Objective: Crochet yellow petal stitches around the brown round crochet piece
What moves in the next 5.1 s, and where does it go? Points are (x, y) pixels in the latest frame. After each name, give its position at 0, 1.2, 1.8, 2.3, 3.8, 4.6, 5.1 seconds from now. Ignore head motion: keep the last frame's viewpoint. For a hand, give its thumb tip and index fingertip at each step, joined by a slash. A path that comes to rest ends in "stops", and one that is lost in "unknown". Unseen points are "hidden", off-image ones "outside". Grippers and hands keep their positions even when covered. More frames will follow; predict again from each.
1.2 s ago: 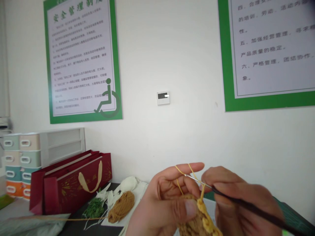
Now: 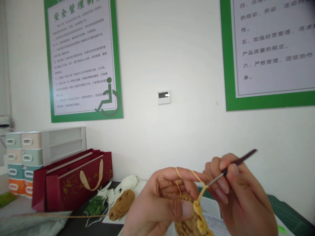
crochet hook with dark maroon handle: (231, 167) (217, 162) (217, 166) (209, 186) (218, 167) (233, 174) (217, 167)
brown round crochet piece with yellow petals: (192, 219) (199, 195) (204, 205) (203, 216) (186, 218) (197, 202) (197, 208)
left hand: (198, 210)/(199, 181) (166, 155)/(174, 150) (199, 174)/(161, 138) (207, 190)/(184, 149) (194, 198)/(184, 146) (197, 172)/(172, 145) (200, 176)/(176, 146)
right hand: (232, 163)/(227, 175) (210, 158)/(205, 168) (205, 162)/(204, 169) (208, 187)/(220, 187) (219, 161)/(212, 173) (210, 169)/(208, 169) (213, 166)/(209, 169)

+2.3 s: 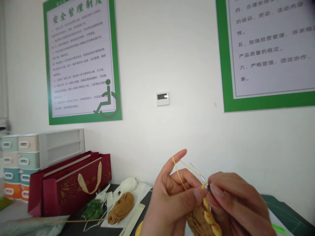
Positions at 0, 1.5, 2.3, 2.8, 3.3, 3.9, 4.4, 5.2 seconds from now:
crochet hook with dark maroon handle: (209, 187) (217, 168) (232, 175) (216, 169) (237, 165) (255, 190) (235, 201) (208, 166)
brown round crochet piece with yellow petals: (203, 218) (187, 221) (197, 203) (197, 210) (199, 218) (198, 215) (200, 218) (192, 210)
left hand: (206, 191)/(184, 151) (194, 200)/(184, 147) (196, 174)/(172, 147) (200, 177)/(175, 148) (203, 184)/(180, 150) (201, 182)/(177, 149) (202, 181)/(178, 150) (196, 177)/(176, 149)
right hand: (207, 188)/(219, 188) (218, 163)/(211, 175) (209, 170)/(207, 170) (212, 167)/(208, 170) (228, 168)/(223, 170) (228, 185)/(226, 183) (203, 186)/(207, 186) (203, 160)/(204, 183)

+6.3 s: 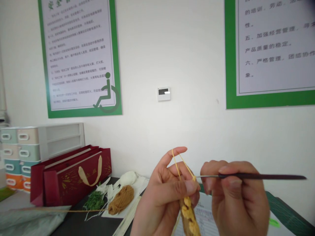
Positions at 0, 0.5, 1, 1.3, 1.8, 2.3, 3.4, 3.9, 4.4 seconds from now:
crochet hook with dark maroon handle: (250, 176) (221, 167) (225, 160) (240, 160) (256, 199) (255, 198) (209, 162) (216, 164) (243, 180)
brown round crochet piece with yellow petals: (189, 216) (196, 206) (198, 199) (198, 201) (198, 200) (200, 199) (195, 194) (193, 194) (198, 208)
left hand: (197, 186)/(185, 150) (204, 174)/(183, 150) (203, 175)/(185, 151) (204, 175)/(185, 151) (203, 177)/(184, 151) (202, 173)/(182, 149) (200, 170)/(185, 150) (197, 168)/(180, 149) (203, 188)/(190, 147)
right hand: (230, 174)/(225, 176) (201, 167)/(200, 167) (216, 160)/(214, 162) (224, 164)/(223, 165) (216, 186)/(217, 183) (218, 182)/(220, 180) (201, 160)/(200, 175) (206, 160)/(206, 171) (217, 180)/(216, 179)

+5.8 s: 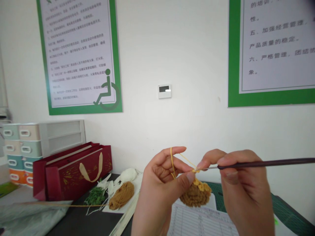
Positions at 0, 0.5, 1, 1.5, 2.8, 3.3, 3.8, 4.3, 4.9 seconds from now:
crochet hook with dark maroon handle: (256, 164) (243, 198) (236, 191) (203, 157) (211, 159) (222, 157) (238, 158) (252, 182) (246, 189)
brown round crochet piece with yellow petals: (195, 191) (195, 193) (181, 181) (195, 187) (189, 203) (193, 186) (192, 185) stops
left hand: (205, 172)/(187, 149) (200, 175)/(184, 146) (195, 163)/(176, 143) (201, 167)/(183, 144) (202, 185)/(189, 152) (197, 171)/(185, 151) (195, 170)/(183, 151) (195, 170)/(183, 151) (199, 173)/(182, 148)
right hand: (225, 165)/(224, 165) (201, 182)/(207, 180) (207, 176)/(208, 173) (200, 154)/(198, 170) (209, 155)/(204, 169) (211, 158)/(207, 159) (220, 161)/(217, 161) (216, 174)/(215, 173) (207, 177)/(209, 174)

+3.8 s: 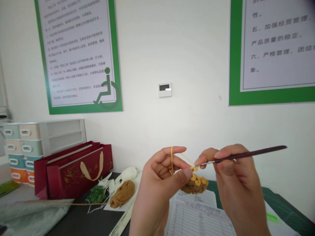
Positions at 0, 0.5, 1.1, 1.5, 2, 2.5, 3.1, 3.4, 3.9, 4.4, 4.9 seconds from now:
crochet hook with dark maroon handle: (241, 155) (256, 180) (250, 188) (230, 199) (209, 156) (213, 158) (251, 191) (222, 159) (225, 156) (247, 157) (259, 182)
brown round crochet piece with yellow petals: (194, 183) (193, 184) (193, 183) (186, 176) (188, 176) (190, 178) (198, 192) (196, 198) (194, 178) (189, 177) (189, 179)
left hand: (197, 168)/(185, 149) (197, 168)/(184, 149) (201, 171)/(184, 146) (197, 162)/(178, 138) (197, 163)/(183, 142) (196, 162)/(181, 143) (208, 181)/(190, 144) (204, 184)/(192, 150) (206, 172)/(190, 146) (199, 170)/(187, 150) (197, 169)/(186, 148)
right hand: (222, 159)/(219, 159) (218, 172)/(218, 171) (210, 175)/(211, 172) (199, 176)/(201, 173) (205, 148)/(202, 163) (205, 152)/(202, 167) (215, 178)/(215, 176) (223, 155)/(216, 171) (213, 156)/(211, 157) (223, 161)/(220, 161) (217, 173)/(216, 173)

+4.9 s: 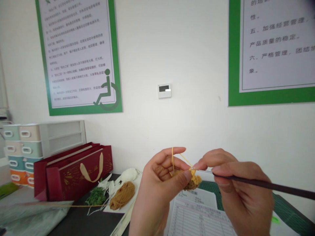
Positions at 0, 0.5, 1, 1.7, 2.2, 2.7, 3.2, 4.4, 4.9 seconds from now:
crochet hook with dark maroon handle: (256, 183) (256, 195) (222, 198) (217, 155) (217, 156) (228, 166) (252, 182) (244, 157) (255, 194)
brown round crochet piece with yellow petals: (188, 180) (186, 178) (184, 174) (187, 177) (190, 185) (185, 179) (197, 196) (186, 184) (185, 185)
left hand: (196, 170)/(185, 150) (197, 169)/(185, 149) (203, 170)/(186, 146) (194, 162)/(173, 136) (192, 157)/(175, 138) (200, 166)/(169, 138) (206, 181)/(181, 141) (197, 171)/(183, 147) (195, 170)/(182, 145)
right hand: (215, 174)/(215, 174) (209, 181)/(210, 177) (200, 174)/(199, 181) (213, 150)/(208, 161) (208, 151)/(203, 164) (208, 163)/(206, 168) (222, 176)/(220, 174) (222, 161)/(217, 162) (213, 178)/(211, 177)

